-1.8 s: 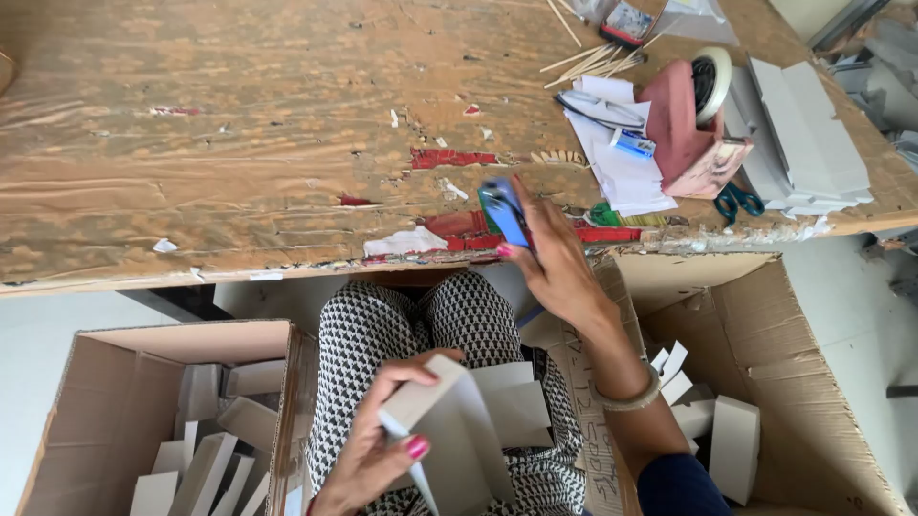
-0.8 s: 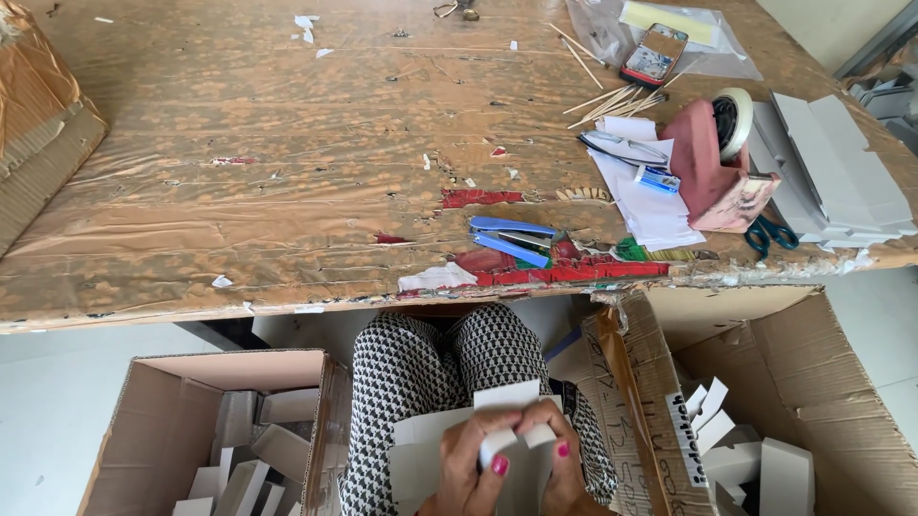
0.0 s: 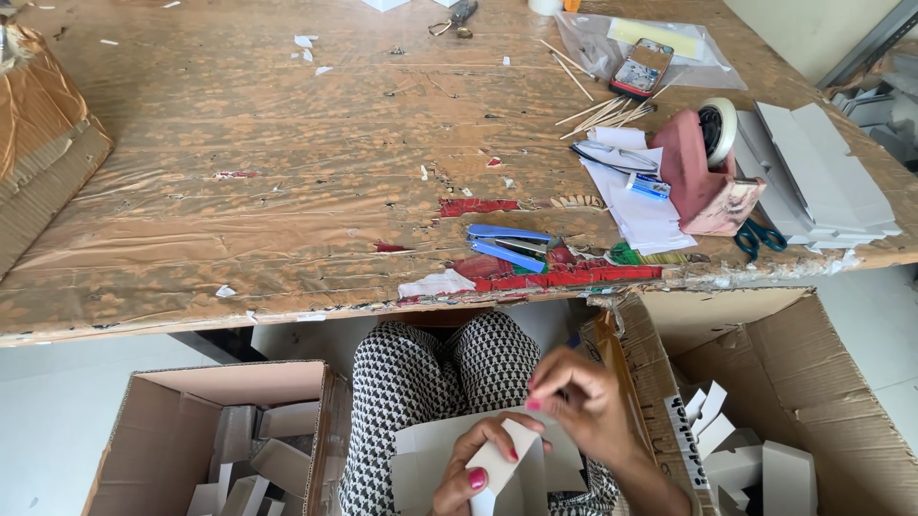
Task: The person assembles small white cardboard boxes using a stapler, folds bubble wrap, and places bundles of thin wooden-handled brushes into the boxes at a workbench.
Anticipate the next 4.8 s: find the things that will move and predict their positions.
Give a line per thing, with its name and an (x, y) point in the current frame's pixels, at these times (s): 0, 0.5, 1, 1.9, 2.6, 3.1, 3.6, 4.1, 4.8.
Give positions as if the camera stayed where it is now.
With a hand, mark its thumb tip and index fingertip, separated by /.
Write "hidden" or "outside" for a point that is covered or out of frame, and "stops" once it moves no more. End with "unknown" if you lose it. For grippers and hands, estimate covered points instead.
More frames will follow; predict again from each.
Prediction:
blue stapler: (508, 245) (544, 253) (555, 479) (567, 438) (522, 247) stops
small white cardboard box: (509, 470) (507, 467) (496, 491) (498, 486) outside stops
small white cardboard box: (430, 462) (430, 462) (430, 462) (430, 462) (482, 464) (476, 476) (480, 465) (544, 463) (503, 423)
left hand: (475, 474)/(504, 459) (487, 464)/(510, 445) (488, 468)/(519, 444) (490, 474)/(510, 439) (433, 434)/(423, 404) (452, 470)/(465, 441) (464, 485)/(464, 476) (480, 459)/(496, 444) (495, 416)/(483, 358)
right hand: (530, 397)/(537, 396) (549, 269)/(543, 235) outside/(536, 465) (521, 456)/(537, 424) (523, 307)/(519, 293) (495, 476)/(478, 443) (495, 481)/(487, 473) (554, 390)/(513, 428) (526, 431)/(521, 360)

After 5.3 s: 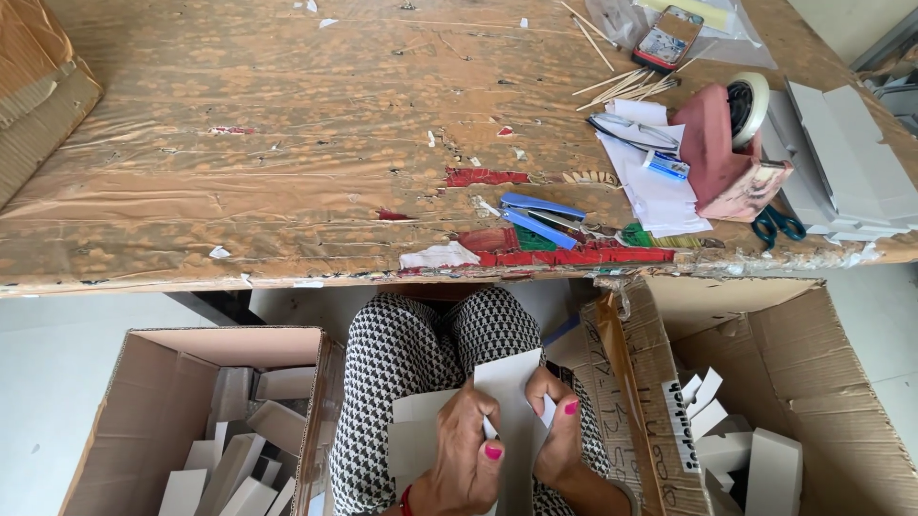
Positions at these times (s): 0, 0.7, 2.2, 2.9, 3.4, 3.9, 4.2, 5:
blue stapler: (542, 219) (542, 219) (564, 392) (586, 251) (468, 271) (468, 271) (468, 271) (531, 211)
small white cardboard box: (512, 423) (497, 450) (501, 451) (486, 447) (546, 306) (519, 424) (526, 434) (509, 453)
left hand: (497, 441)/(497, 426) (456, 404)/(487, 397) (489, 403)/(520, 346) (471, 427)/(474, 377) (546, 465)/(485, 377) (502, 434)/(488, 355) (498, 452)/(500, 435) (483, 441)/(512, 426)
right hand: (580, 401)/(536, 417) (525, 347)/(530, 353) (510, 442)/(539, 381) (548, 301)/(556, 237) (556, 305)/(578, 241) (562, 409)/(542, 360) (593, 408)/(555, 440) (525, 231)/(544, 191)

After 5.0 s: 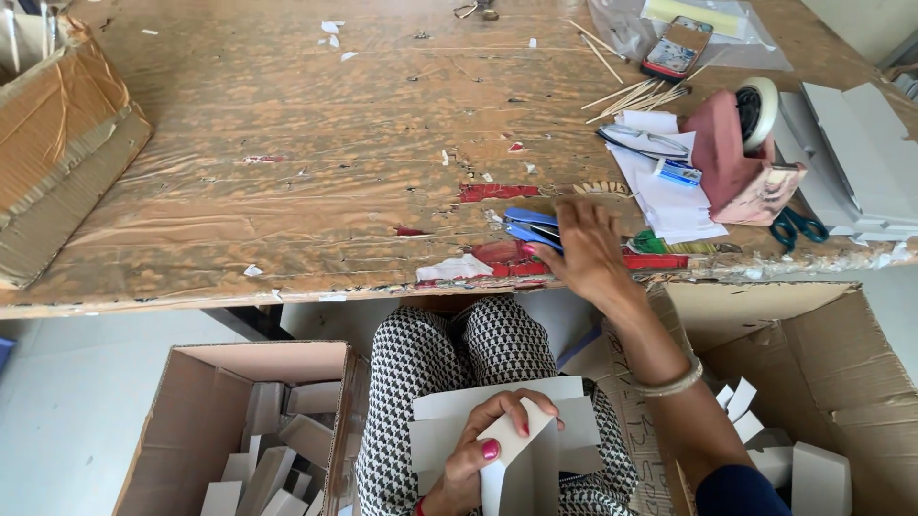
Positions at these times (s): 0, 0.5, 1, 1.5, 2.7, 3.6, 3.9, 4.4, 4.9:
blue stapler: (532, 228) (582, 321) (522, 442) (565, 438) (546, 228) (546, 228) (546, 228) (546, 228) (532, 219)
small white cardboard box: (519, 462) (505, 445) (479, 470) (491, 453) (279, 412) stops
small white cardboard box: (448, 430) (448, 430) (448, 430) (448, 430) (526, 374) (504, 403) (504, 425) (518, 445) (507, 438)
left hand: (492, 449)/(522, 434) (488, 434)/(516, 418) (492, 456)/(542, 426) (496, 456)/(530, 401) (475, 394)/(480, 388) (505, 410)/(478, 347) (483, 433)/(492, 410) (483, 432)/(484, 435) (479, 403)/(497, 394)
right hand: (534, 245)/(550, 206) (599, 367)/(600, 318) (506, 498)/(525, 448) (529, 456)/(551, 424) (632, 374)/(639, 297) (557, 398)/(546, 338) (566, 420)/(538, 420) (569, 393)/(559, 399) (532, 240)/(561, 203)

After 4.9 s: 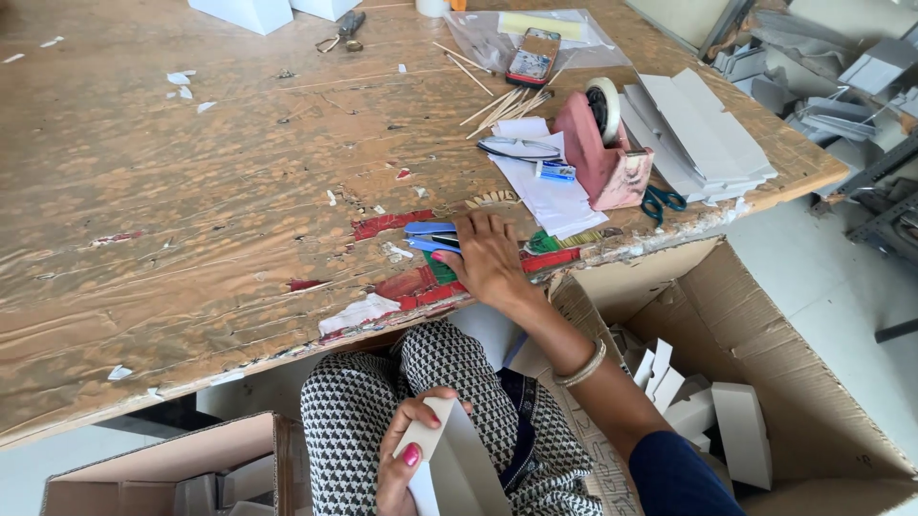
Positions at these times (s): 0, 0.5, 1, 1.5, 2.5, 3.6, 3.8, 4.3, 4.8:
blue stapler: (433, 236) (531, 394) (508, 470) (517, 424) (437, 236) (437, 236) (423, 241) (498, 338) (473, 483)
small white cardboard box: (452, 466) (444, 472) (439, 504) (452, 486) (414, 432) (463, 493) (470, 495) (446, 499) outside
left hand: (413, 442)/(433, 424) (416, 437)/(439, 409) (423, 473)/(470, 415) (426, 476)/(456, 431) (396, 439)/(340, 394) (422, 482)/(444, 461) (436, 493)/(462, 470) (416, 469)/(443, 440) (427, 490)/(463, 456)
right hand: (438, 257)/(458, 215) (499, 436)/(497, 357) outside/(451, 456) (471, 456)/(475, 412) (425, 447)/(421, 381) (453, 401)/(463, 394) (431, 262)/(438, 208) (505, 366)/(491, 317) outside/(444, 468)

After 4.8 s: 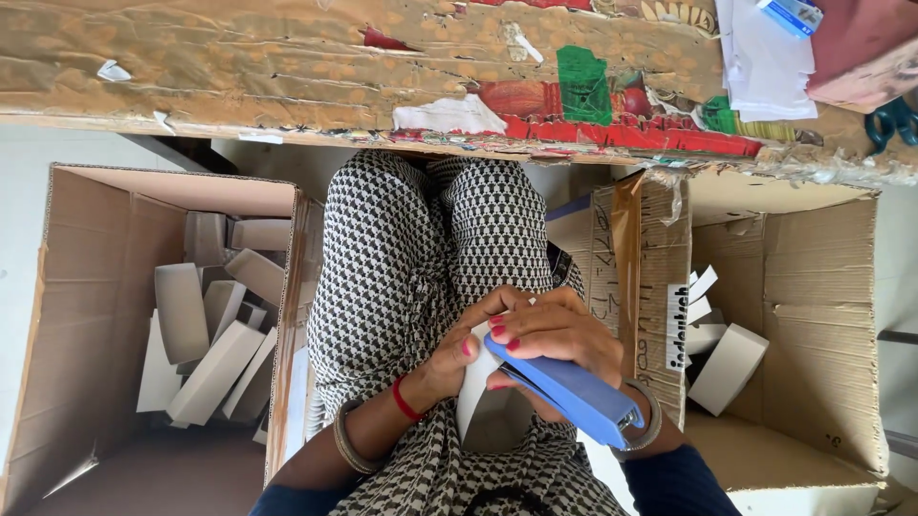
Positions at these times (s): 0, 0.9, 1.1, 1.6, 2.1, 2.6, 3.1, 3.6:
blue stapler: (565, 390) (720, 230) (788, 204) outside outside outside outside outside
small white cardboard box: (491, 390) (348, 310) (149, 274) hidden hidden hidden hidden hidden
left hand: (478, 347)/(522, 324) (320, 305)/(279, 263) (215, 250)/(112, 236) (556, 180)/(572, 150) outside outside outside outside
right hand: (487, 388)/(519, 346) (664, 274)/(683, 171) (749, 243)/(755, 156) outside outside outside outside outside

